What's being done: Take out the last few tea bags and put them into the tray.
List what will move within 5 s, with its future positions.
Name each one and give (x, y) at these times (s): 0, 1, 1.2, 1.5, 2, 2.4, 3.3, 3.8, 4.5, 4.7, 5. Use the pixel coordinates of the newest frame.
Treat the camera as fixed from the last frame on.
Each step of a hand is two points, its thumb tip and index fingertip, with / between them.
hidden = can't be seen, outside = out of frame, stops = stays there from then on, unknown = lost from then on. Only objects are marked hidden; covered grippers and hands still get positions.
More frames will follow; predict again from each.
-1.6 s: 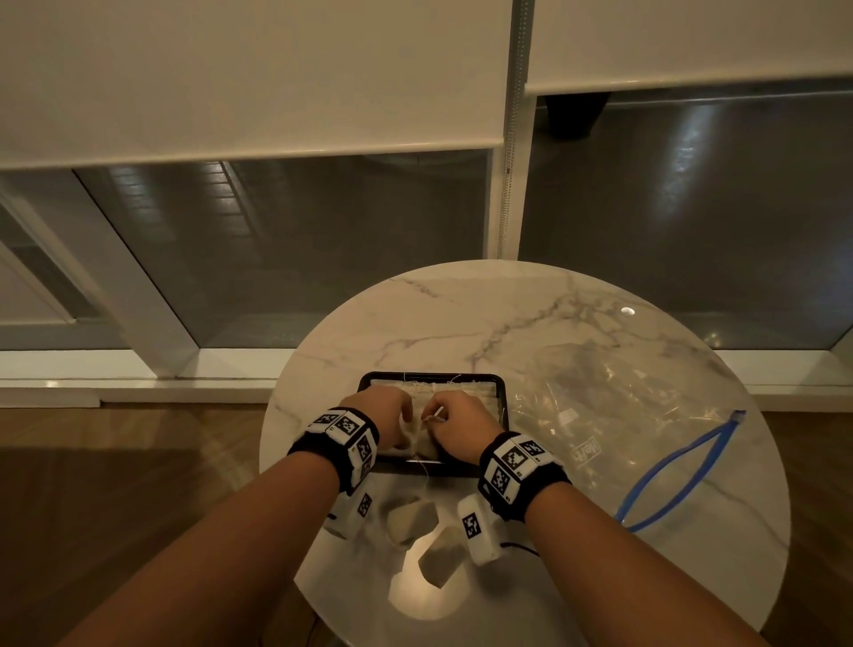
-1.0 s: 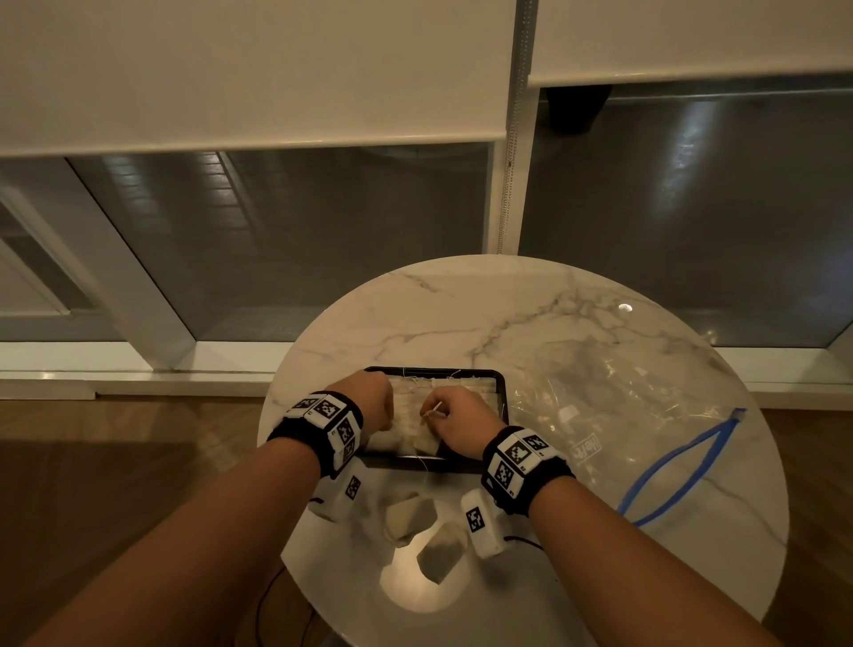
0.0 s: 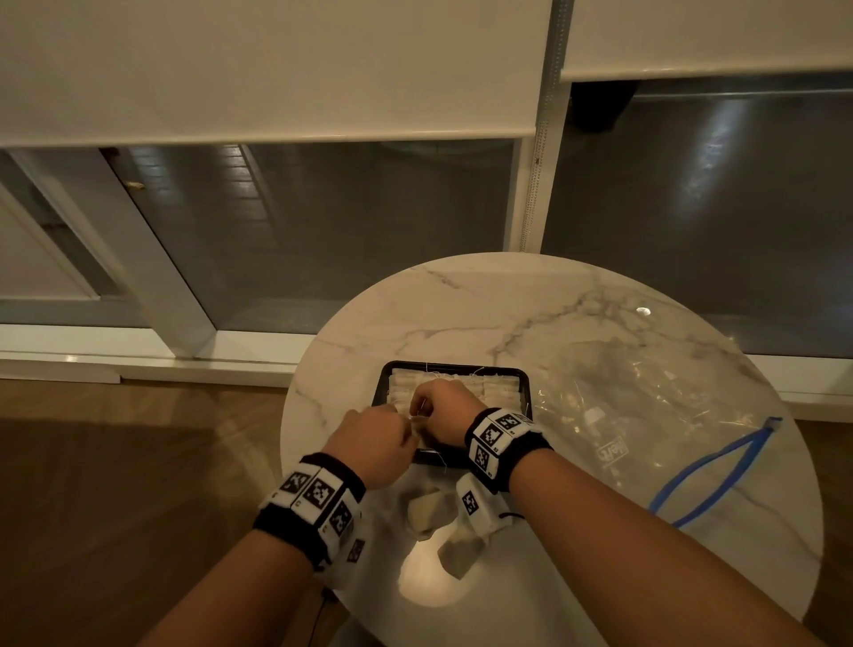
white tea bag: (460, 554) (460, 554) (460, 554) (460, 554) (460, 554) (460, 554) (465, 546) (472, 484) (487, 448) (478, 463) (474, 469)
left hand: (413, 429)/(402, 445) (437, 451)/(427, 458) (440, 448)/(427, 454) (447, 451)/(433, 448) (445, 443)/(430, 435) (432, 480)/(428, 477) (426, 498)/(424, 505) (475, 484)/(486, 497) (462, 464)/(459, 440) (487, 477)/(476, 441) (488, 469)/(490, 471)
right hand: (418, 418)/(412, 415) (469, 448)/(468, 449) (468, 448)/(467, 450) (466, 449)/(465, 455) (469, 451)/(469, 451) (472, 480)/(467, 482) (485, 524)/(484, 527) (472, 484)/(481, 489) (505, 443)/(512, 452) (494, 451)/(497, 457) (485, 460)/(489, 465)

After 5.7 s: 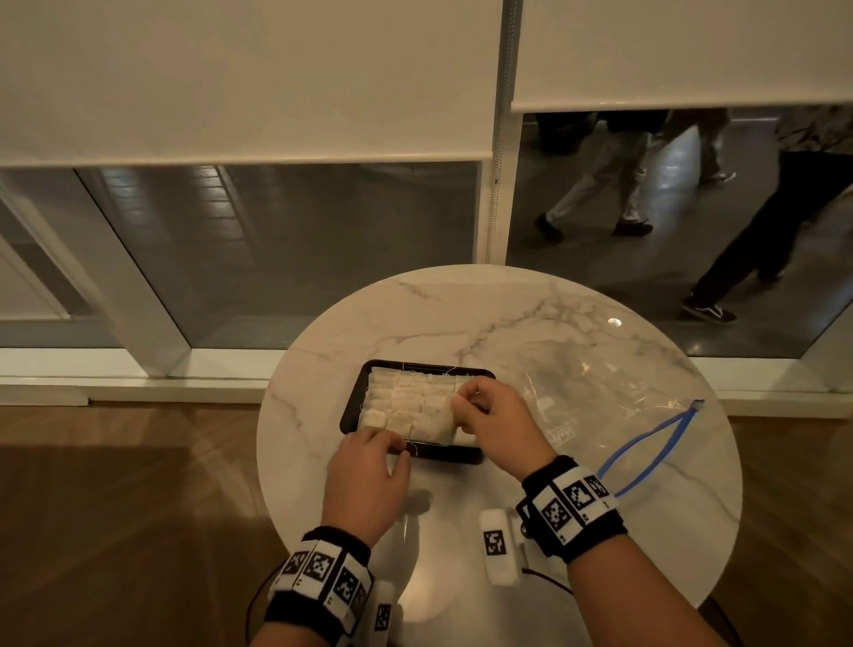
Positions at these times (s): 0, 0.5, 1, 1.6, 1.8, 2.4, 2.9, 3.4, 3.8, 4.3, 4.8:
white tea bag: (444, 420) (422, 420) (413, 427) (416, 419) (411, 425) (410, 423) (396, 427) (396, 427) (396, 427) (396, 427) hidden
white tea bag: (417, 502) (417, 502) (417, 502) (417, 502) (417, 502) (417, 502) (417, 502) (417, 502) (410, 493) (415, 505) (438, 471)
left hand: (407, 447)/(408, 440) (417, 441)/(401, 442) (412, 429)/(402, 438) (414, 431)/(400, 443) (412, 432)/(398, 441) (413, 431)/(400, 441) (405, 428)/(392, 424) (387, 476)/(381, 473) (396, 491)/(391, 475) (401, 481)/(401, 481) (429, 452)/(429, 448)
right hand: (454, 399)/(455, 406) (424, 396)/(425, 401) (417, 415)/(418, 421) (423, 409)/(422, 400) (420, 423)/(413, 418) (418, 427)/(407, 412) (420, 426)/(409, 407) (404, 498)/(410, 492) (414, 495)/(426, 483) (426, 503)/(431, 507) (427, 464)/(431, 470)

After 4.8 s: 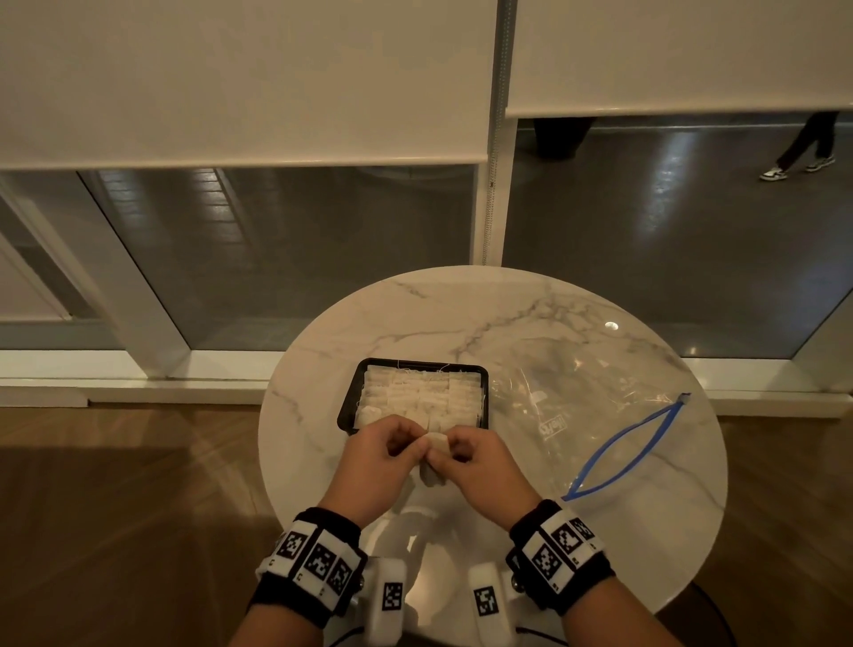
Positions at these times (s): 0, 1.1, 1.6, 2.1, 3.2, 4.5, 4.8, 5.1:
white tea bag: (433, 456) (431, 428) (442, 457) (441, 455) (438, 438) (433, 417) stops
left hand: (426, 442)/(425, 438) (406, 415)/(402, 398) (433, 433)/(436, 418) (436, 441)/(439, 443) (443, 436)/(444, 427) (420, 438)/(413, 442) (421, 433)/(416, 437) (425, 429)/(418, 438)
right hand: (423, 452)/(427, 459) (450, 434)/(446, 438) (441, 441)/(435, 434) (443, 437)/(442, 437) (447, 431)/(447, 435) (436, 401)/(437, 409) (442, 415)/(436, 414) (445, 417)/(436, 415)

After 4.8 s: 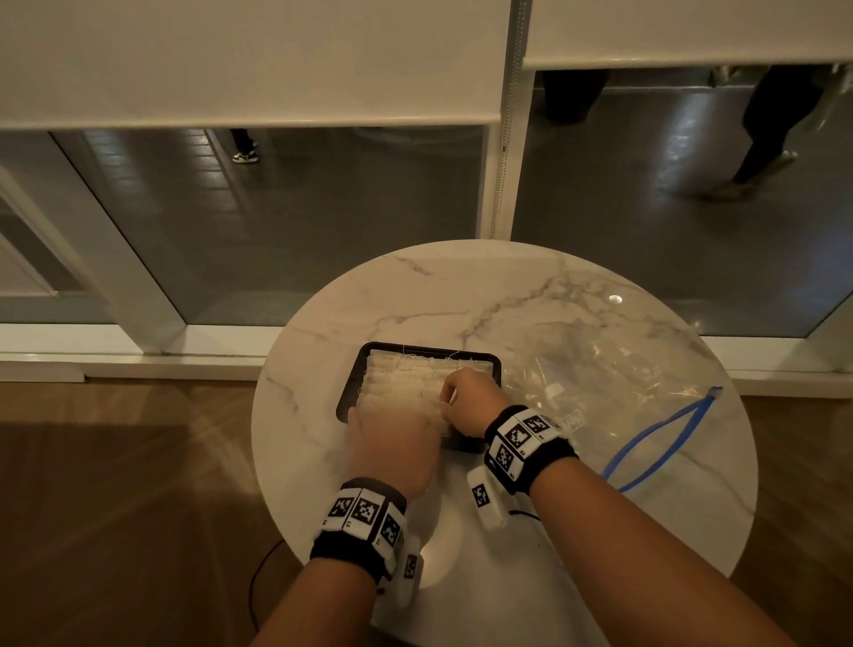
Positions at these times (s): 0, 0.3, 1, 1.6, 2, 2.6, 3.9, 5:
white tea bag: hidden hidden hidden hidden hidden hidden (419, 479) (472, 440)
left hand: (427, 428)/(421, 430) (431, 424)/(423, 431) (434, 426)/(422, 432) (433, 423)/(419, 409) (438, 421)/(415, 396) (430, 416)/(408, 402) (426, 482)/(421, 471) (460, 429)/(465, 432)
right hand: (448, 407)/(442, 406) (452, 409)/(443, 407) (455, 402)/(450, 402) (452, 403)/(448, 389) (450, 426)/(444, 442) (454, 425)/(433, 429) (443, 463)/(429, 431) (466, 425)/(465, 428)

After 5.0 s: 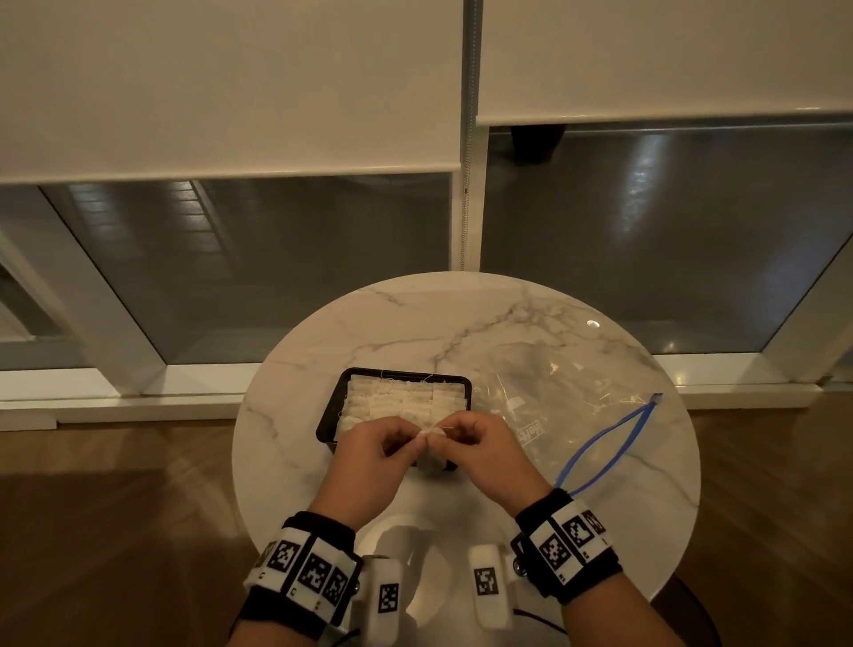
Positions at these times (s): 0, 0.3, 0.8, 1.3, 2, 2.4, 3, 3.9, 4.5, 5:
black plastic tray: (396, 415) (396, 415) (396, 415) (396, 415) (396, 415) (396, 415) (390, 414) (391, 415) (389, 415) (372, 408)
white tea bag: (432, 447) (434, 453) (429, 439) (441, 442) (441, 431) (437, 438) hidden hidden hidden hidden
left hand: (424, 440)/(429, 442) (425, 437)/(428, 424) (443, 440)/(454, 434) (443, 446)/(455, 456) (428, 449)/(421, 450) (429, 450)/(415, 458) (419, 448)/(400, 448) (409, 456)/(369, 452) (410, 452)/(383, 448) (388, 444)/(365, 449)
right hand: (429, 436)/(428, 439) (434, 438)/(435, 447) (442, 427)/(437, 431) (445, 425)/(442, 429) (436, 408)/(438, 413) (442, 429)/(438, 431) (424, 443)/(431, 454) (434, 456)/(427, 455) (430, 461)/(415, 452) (413, 456)/(396, 446)

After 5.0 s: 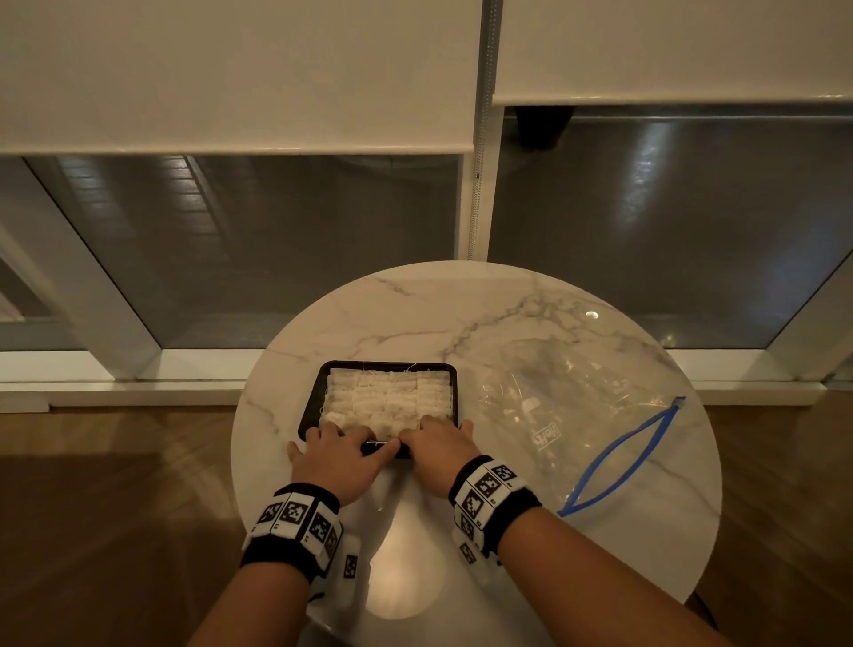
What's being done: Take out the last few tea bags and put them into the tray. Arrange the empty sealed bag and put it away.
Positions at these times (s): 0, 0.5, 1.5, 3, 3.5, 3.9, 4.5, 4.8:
clear zip bag with blue seal: (574, 410) (574, 410) (590, 403) (549, 359) (519, 376) (511, 376) (526, 390) (572, 370)
black plastic tray: (381, 407) (379, 408) (431, 405) stops
left hand: (397, 445)/(372, 448) (392, 433)/(373, 423) (564, 455)/(565, 402) (509, 388)/(489, 348) (500, 332)/(516, 338) (496, 386)/(482, 330) (537, 395)/(537, 384) (567, 372)/(548, 342)
right hand: (423, 457)/(405, 445) (414, 437)/(409, 417) (599, 427)/(607, 428) (616, 363)/(555, 358) (522, 413)/(513, 371) (549, 434)/(559, 346) (520, 413)/(519, 374) (567, 391)/(562, 394)

